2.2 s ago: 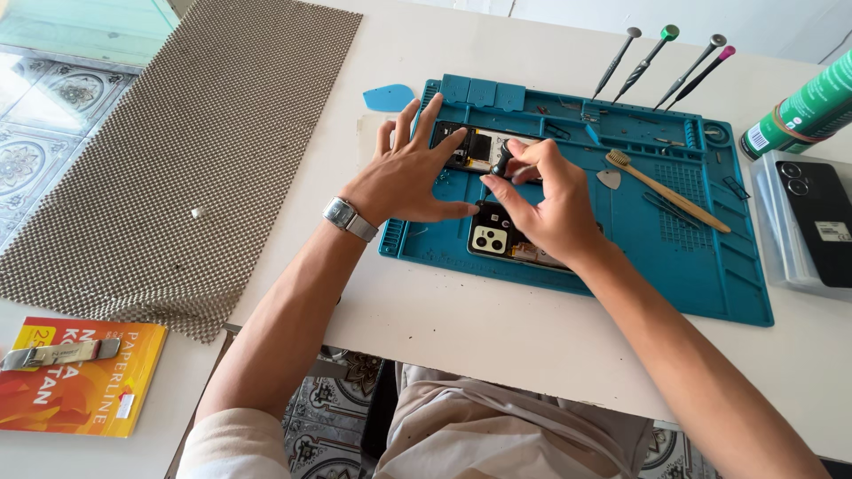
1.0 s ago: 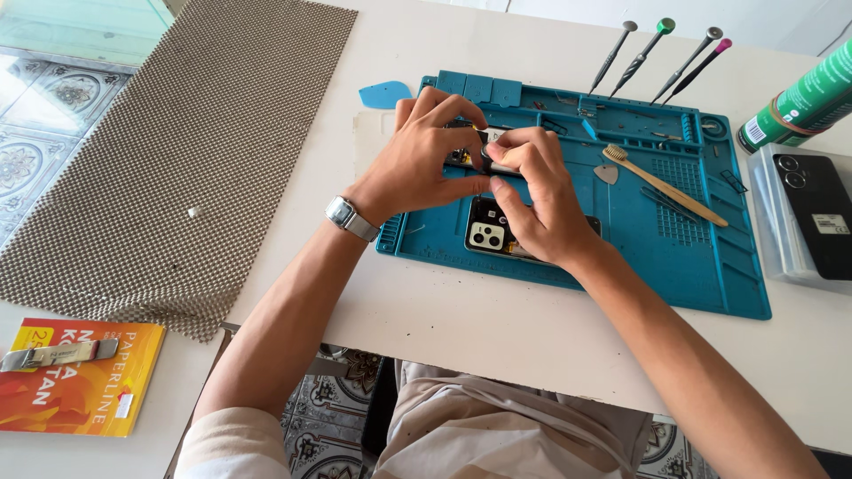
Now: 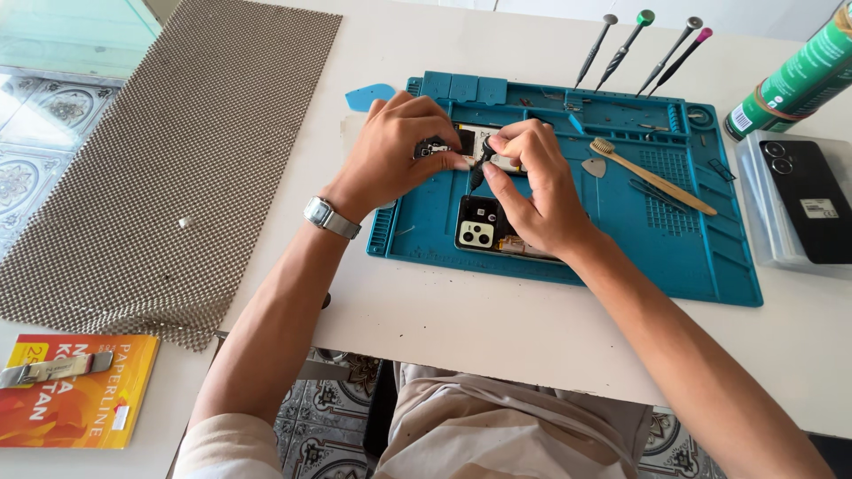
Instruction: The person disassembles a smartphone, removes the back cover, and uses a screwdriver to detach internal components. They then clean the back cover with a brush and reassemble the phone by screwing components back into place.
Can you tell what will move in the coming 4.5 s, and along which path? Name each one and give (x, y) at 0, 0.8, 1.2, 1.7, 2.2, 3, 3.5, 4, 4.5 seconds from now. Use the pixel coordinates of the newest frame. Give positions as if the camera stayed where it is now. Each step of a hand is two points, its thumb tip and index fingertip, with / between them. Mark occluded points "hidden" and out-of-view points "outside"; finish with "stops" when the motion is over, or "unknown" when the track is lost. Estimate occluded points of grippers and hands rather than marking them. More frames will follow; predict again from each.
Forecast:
dark precision screwdriver: (482, 162) (483, 159) (484, 162) (484, 157) (484, 160) (494, 153) (598, 114) (680, 127) (660, 133)
left hand: (467, 171)/(455, 148) (486, 198)/(461, 173) (469, 163)/(450, 148) (481, 183)/(467, 160) (489, 187)/(474, 168) (485, 174)/(477, 169) (478, 246)/(482, 207) (500, 253)/(502, 217) (493, 254)/(496, 217)
right hand: (487, 168)/(503, 162) (483, 173)/(501, 167) (488, 166)/(506, 160) (481, 174)/(500, 167) (482, 177)/(497, 167) (490, 165)/(512, 161) (599, 96)/(613, 89) (662, 127)/(668, 108) (646, 137)/(649, 117)

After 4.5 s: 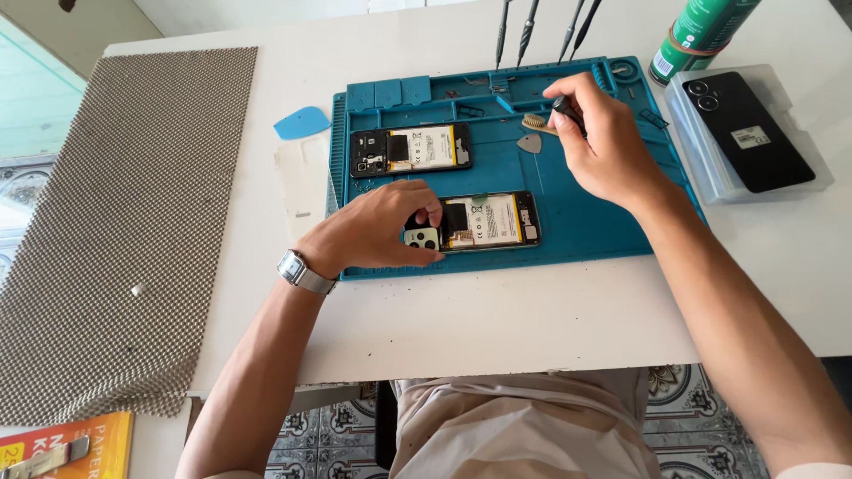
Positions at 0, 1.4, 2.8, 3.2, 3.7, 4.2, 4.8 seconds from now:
dark precision screwdriver: (566, 110) (554, 117) (548, 152) (548, 153) (524, 140) (456, 195) (416, 223)
pale green camera lens cover: (422, 239) (399, 183) (435, 206) (436, 205) (373, 131) (376, 141) (382, 148)
left hand: (436, 261)/(432, 225) (364, 195)/(393, 162) (448, 224)/(445, 191) (448, 224)/(445, 190) (383, 140)/(371, 124) (385, 146)/(374, 137) (392, 155)/(379, 145)
right hand: (555, 116)/(552, 98) (544, 140)/(556, 95) (540, 166)/(540, 119) (539, 167)/(541, 119) (515, 149)/(527, 96) (454, 209)/(472, 163) (418, 240)/(425, 204)

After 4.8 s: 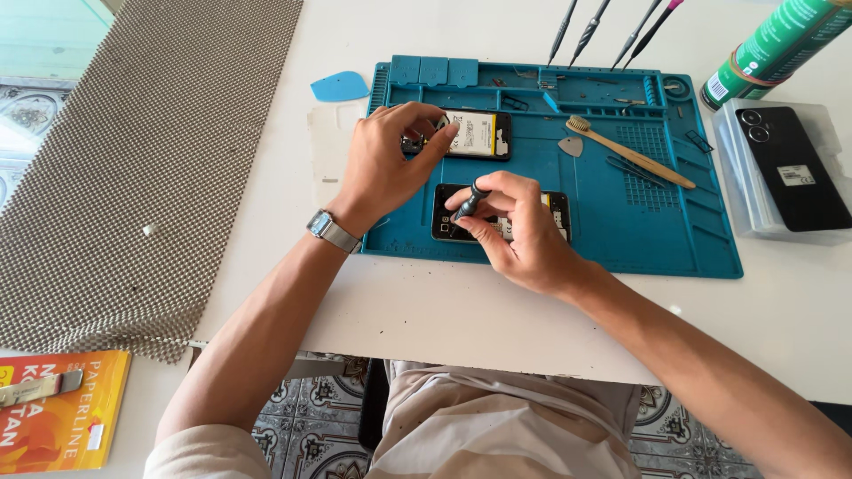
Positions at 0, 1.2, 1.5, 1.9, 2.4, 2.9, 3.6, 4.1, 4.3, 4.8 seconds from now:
right hand: (464, 224)/(483, 187) (466, 221)/(485, 184) (464, 222)/(482, 185) (468, 220)/(486, 183) (466, 220)/(485, 184) (466, 222)/(484, 186) (462, 225)/(467, 204) (452, 221)/(473, 196) (472, 227)/(486, 212) (459, 228)/(469, 201)

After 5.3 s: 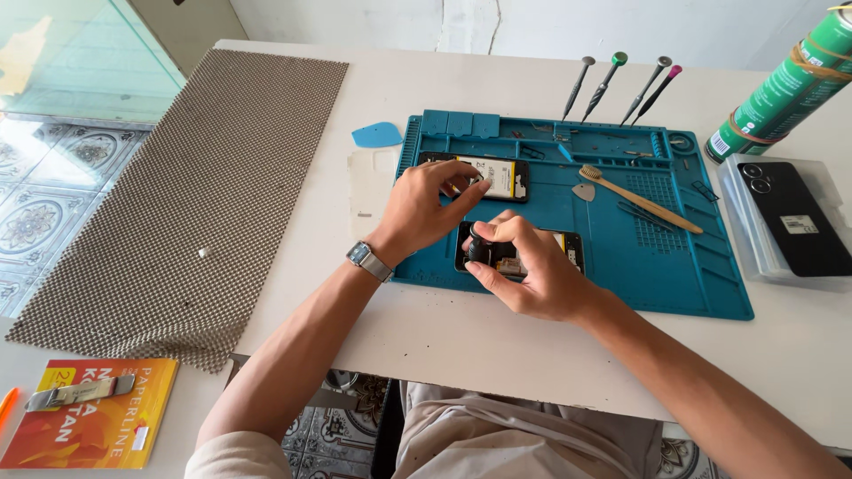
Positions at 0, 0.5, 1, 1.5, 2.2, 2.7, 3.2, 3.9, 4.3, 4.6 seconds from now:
dark precision screwdriver: (477, 247) (482, 245) (481, 247) (480, 240) (488, 234) (626, 138) (615, 143) (607, 144) stops
pale green camera lens cover: (474, 180) (477, 179) (479, 182) (482, 185) (485, 204) (483, 240) (485, 250) stops
left hand: (485, 188)/(474, 178) (488, 189)/(478, 178) (489, 190)/(478, 180) (493, 200)/(482, 181) (485, 223)/(496, 180) (492, 259)/(487, 227) (490, 274)/(488, 238) (489, 273)/(488, 244) stops
right hand: (472, 270)/(483, 237) (473, 267)/(491, 245) (489, 264)/(497, 252) (477, 260)/(496, 245) (477, 255)/(490, 222) (609, 143)/(643, 112) (604, 151)/(616, 118) (592, 155)/(608, 121) stops

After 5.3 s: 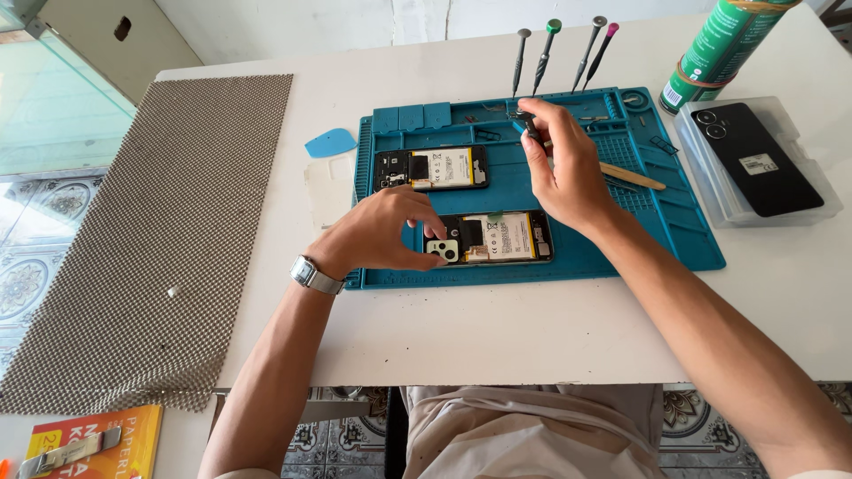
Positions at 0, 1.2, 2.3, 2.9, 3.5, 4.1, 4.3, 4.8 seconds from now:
dark precision screwdriver: (528, 126) (489, 234) (494, 226) (544, 178) hidden hidden hidden hidden
left hand: (437, 266)/(441, 239) (429, 243)/(408, 233) (437, 233)/(405, 208) (446, 278)/(438, 211) (486, 287)/(485, 210) (457, 291)/(451, 195) (457, 281)/(455, 195) (455, 271)/(454, 198)
right hand: (523, 137)/(522, 106) (484, 249)/(469, 230) (486, 231)/(473, 223) (543, 193)/(532, 180) (526, 192)/(517, 186) (506, 284)/(519, 235) (501, 280)/(517, 234) (502, 273)/(491, 202)

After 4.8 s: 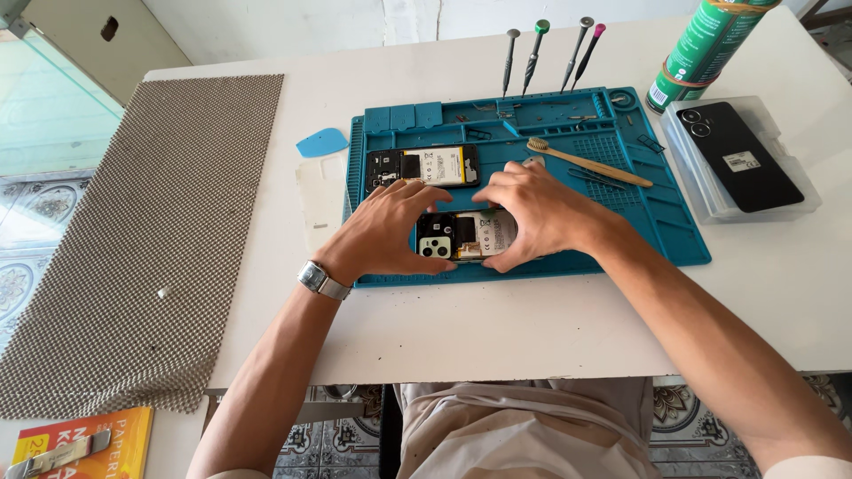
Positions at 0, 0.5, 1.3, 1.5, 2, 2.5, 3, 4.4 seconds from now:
pale green camera lens cover: (434, 246) (437, 217) (445, 165) (413, 224) (411, 240) stops
opened smartphone with green frame: (479, 236) (485, 208) (491, 183) (461, 219) (455, 234) stops
translucent phone back cover: (321, 201) (321, 201) (321, 201) (321, 201) (318, 206) (320, 212) (329, 135) (449, 237)
left hand: (448, 271)/(446, 198) (453, 241)/(436, 157) (342, 146)/(347, 134) (333, 163)/(328, 155) (347, 201)/(305, 178) (354, 201)/(298, 189) (335, 141)/(327, 139) (415, 272)/(413, 204)
right hand: (494, 272)/(483, 201) (495, 244)/(486, 185) (503, 207)/(493, 174) (469, 258)/(467, 198) (462, 270)/(462, 208) (519, 213)/(542, 187) (487, 192)/(494, 165) (484, 280)/(491, 211)

